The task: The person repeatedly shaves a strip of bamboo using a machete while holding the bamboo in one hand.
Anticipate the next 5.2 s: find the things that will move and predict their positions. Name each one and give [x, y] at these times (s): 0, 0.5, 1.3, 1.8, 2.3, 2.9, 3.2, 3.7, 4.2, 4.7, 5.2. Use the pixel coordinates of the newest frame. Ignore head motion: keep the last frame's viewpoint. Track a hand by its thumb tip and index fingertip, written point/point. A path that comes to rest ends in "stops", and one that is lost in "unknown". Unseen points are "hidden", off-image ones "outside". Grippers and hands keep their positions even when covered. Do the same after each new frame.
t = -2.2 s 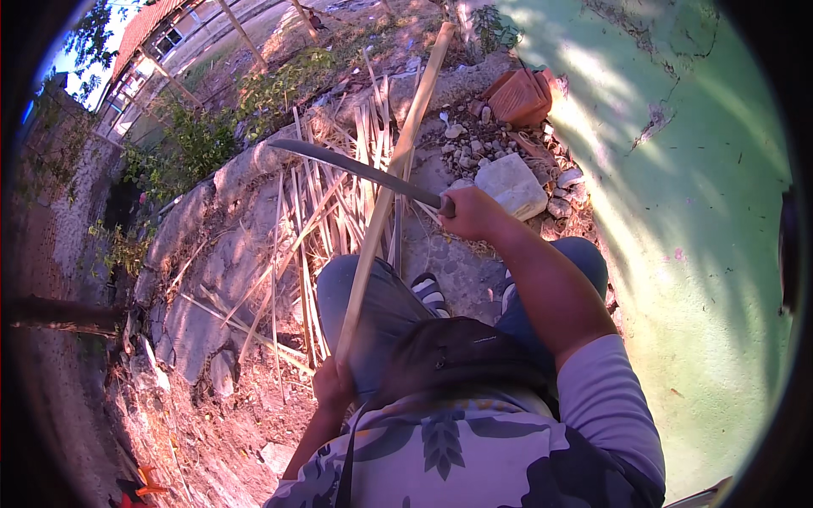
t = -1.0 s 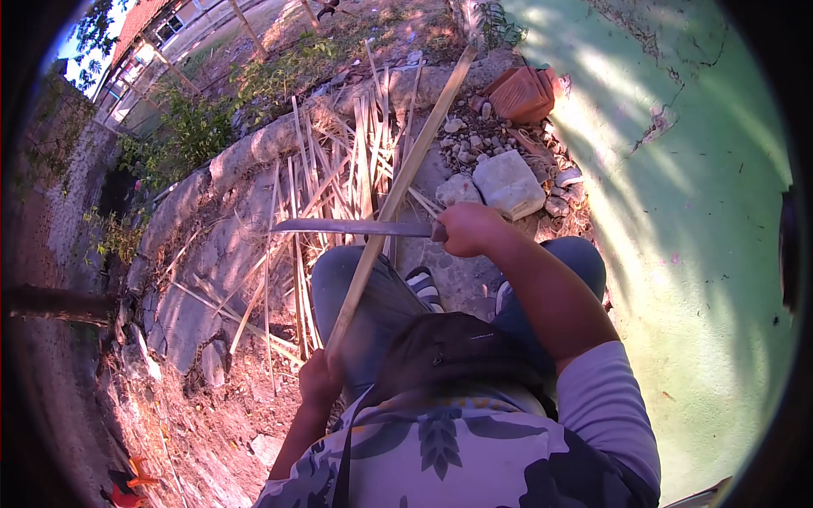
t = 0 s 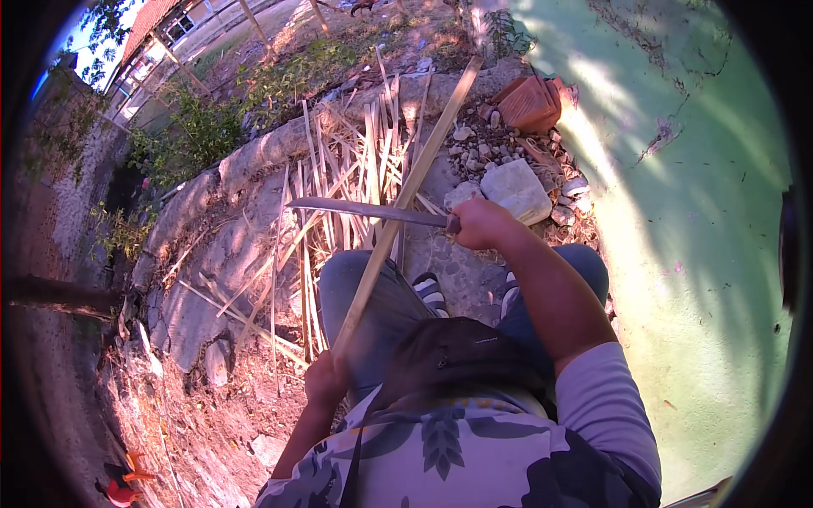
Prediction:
machete: [381, 212] [372, 236] [369, 227] [368, 228] [367, 239] [368, 247] [380, 201] [377, 208] [378, 202] [386, 211] [371, 252]
long bamboo strip: [401, 203] [403, 195] [403, 187] [402, 188] [401, 186] [402, 198] [404, 200] [402, 203] [403, 199] [409, 199] [414, 205]
right hand: [458, 233]/[458, 228] [458, 244]/[445, 241] [455, 242]/[448, 236] [454, 242]/[448, 235] [453, 244]/[447, 238] [452, 248]/[445, 246] [460, 232]/[455, 226] [457, 235]/[453, 229] [456, 235]/[451, 228] [463, 234]/[462, 224] [450, 258]/[448, 250]

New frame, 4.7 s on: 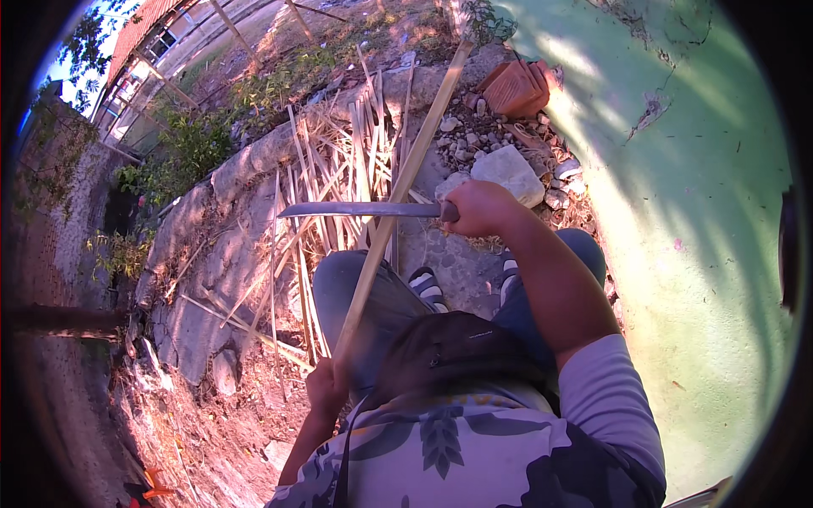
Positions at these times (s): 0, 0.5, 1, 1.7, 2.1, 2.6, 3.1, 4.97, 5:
machete: [373, 210] [362, 252] [362, 224] [364, 225] [360, 223] [360, 224] [365, 248] [368, 212] [369, 212]
right hand: [453, 227]/[452, 217] [442, 251]/[439, 244] [448, 237]/[441, 229] [445, 237]/[440, 229] [444, 238]/[440, 229] [443, 238]/[435, 231] [445, 243]/[435, 239] [452, 228]/[443, 224] [452, 229]/[443, 224]

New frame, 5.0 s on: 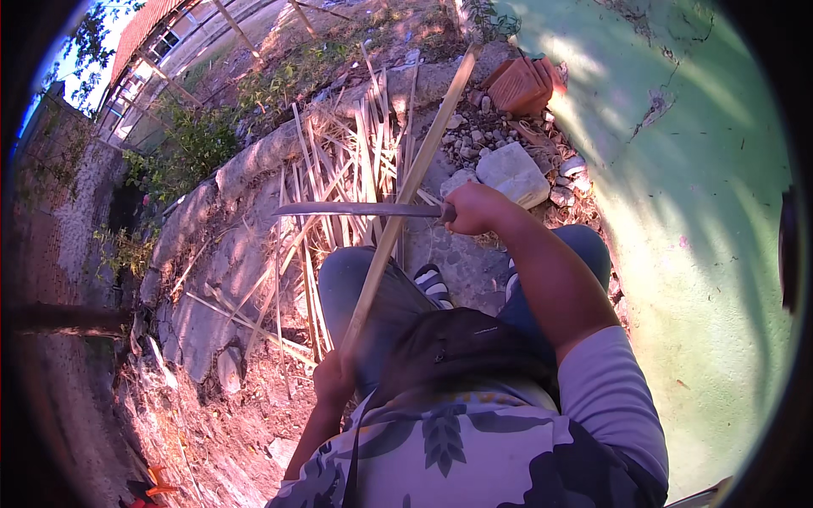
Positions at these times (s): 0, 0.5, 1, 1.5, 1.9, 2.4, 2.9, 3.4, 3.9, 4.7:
machete: [373, 210] [369, 208] [366, 207] [363, 207] [355, 219] [370, 217] [367, 245] [363, 260] [361, 265] [394, 166]
long bamboo strip: [406, 196] [405, 193] [403, 191] [403, 191] [400, 180] [404, 205] [405, 202] [405, 200] [405, 204] [408, 206]
right hand: [457, 225]/[448, 221] [450, 227]/[448, 219] [447, 230]/[446, 220] [446, 230]/[445, 221] [435, 220]/[437, 212] [450, 237]/[449, 228] [449, 249]/[444, 242] [446, 254]/[440, 247] [442, 251]/[439, 245] [462, 210]/[456, 205]

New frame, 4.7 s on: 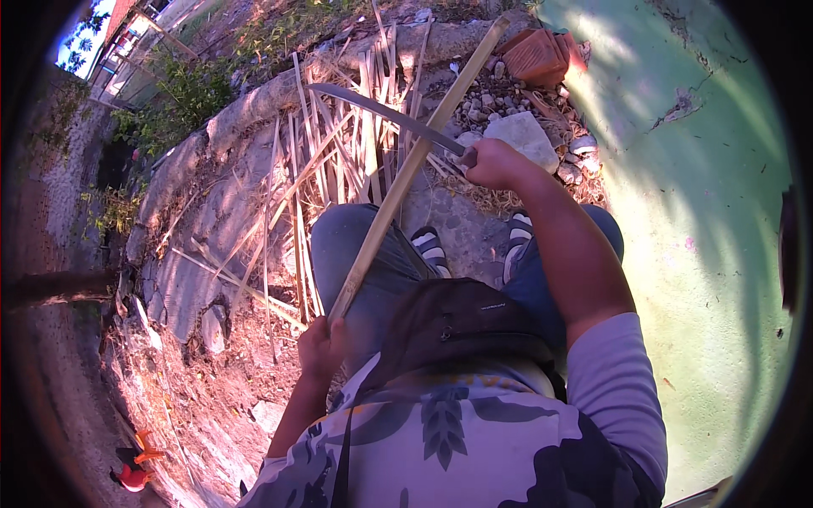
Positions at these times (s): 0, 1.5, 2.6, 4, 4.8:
machete: [400, 119] [394, 88] [350, 182] [363, 176] [359, 208]
long bamboo strip: [412, 164] [412, 141] [404, 135] [408, 149] [405, 149]
right hand: [471, 174]/[464, 167] [469, 149]/[482, 138] [443, 178]/[449, 171] [450, 197]/[445, 189] [451, 202]/[448, 194]

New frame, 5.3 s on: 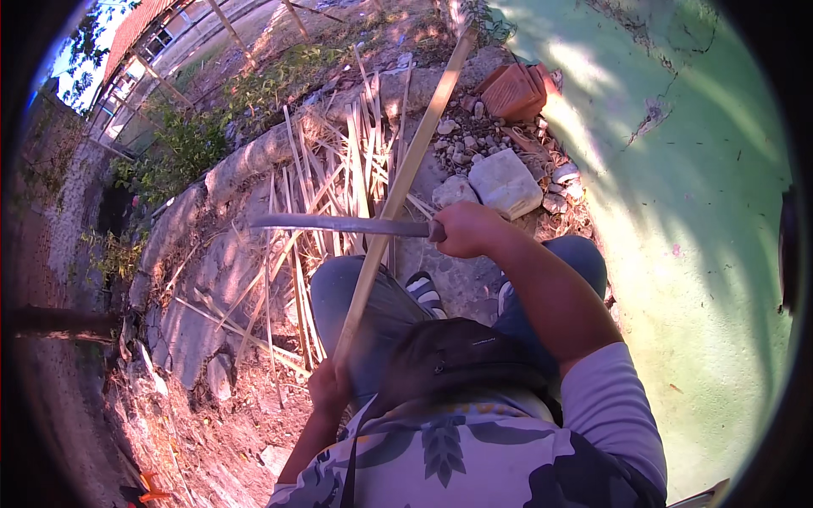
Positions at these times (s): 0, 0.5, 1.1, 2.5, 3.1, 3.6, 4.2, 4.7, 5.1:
machete: [358, 225] [375, 179] [367, 206] [357, 243] [364, 194] [365, 196] [361, 192] stops
right hand: [441, 241]/[436, 236] [451, 220]/[448, 212] [450, 223]/[446, 219] [444, 243]/[440, 237] [444, 228]/[446, 220] [445, 225]/[446, 218] [441, 229]/[442, 222] stops

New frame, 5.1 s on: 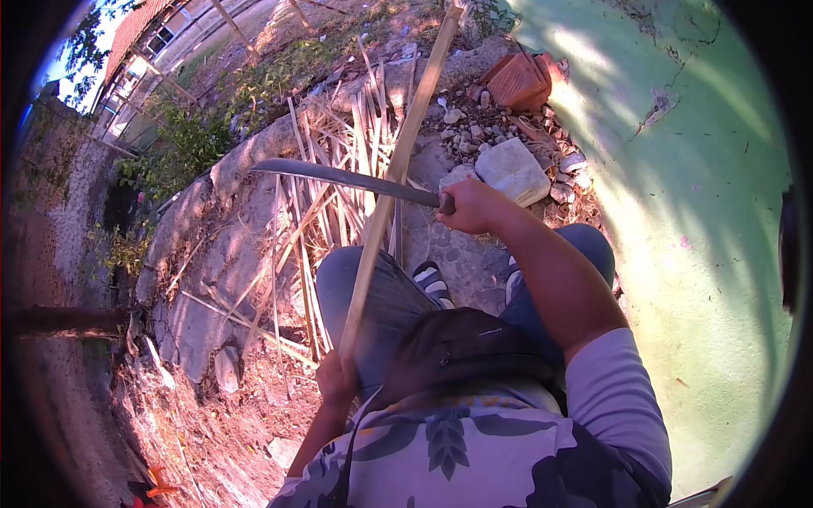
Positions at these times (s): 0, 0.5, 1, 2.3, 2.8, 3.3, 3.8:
machete: [363, 182] [372, 182] [380, 171] [365, 229] [366, 230] [380, 169] [376, 190]
right hand: [443, 219]/[447, 212] [448, 213]/[446, 209] [453, 211]/[454, 202] [446, 240]/[446, 226] [448, 239]/[446, 222] [453, 214]/[454, 202] [454, 218]/[452, 212]

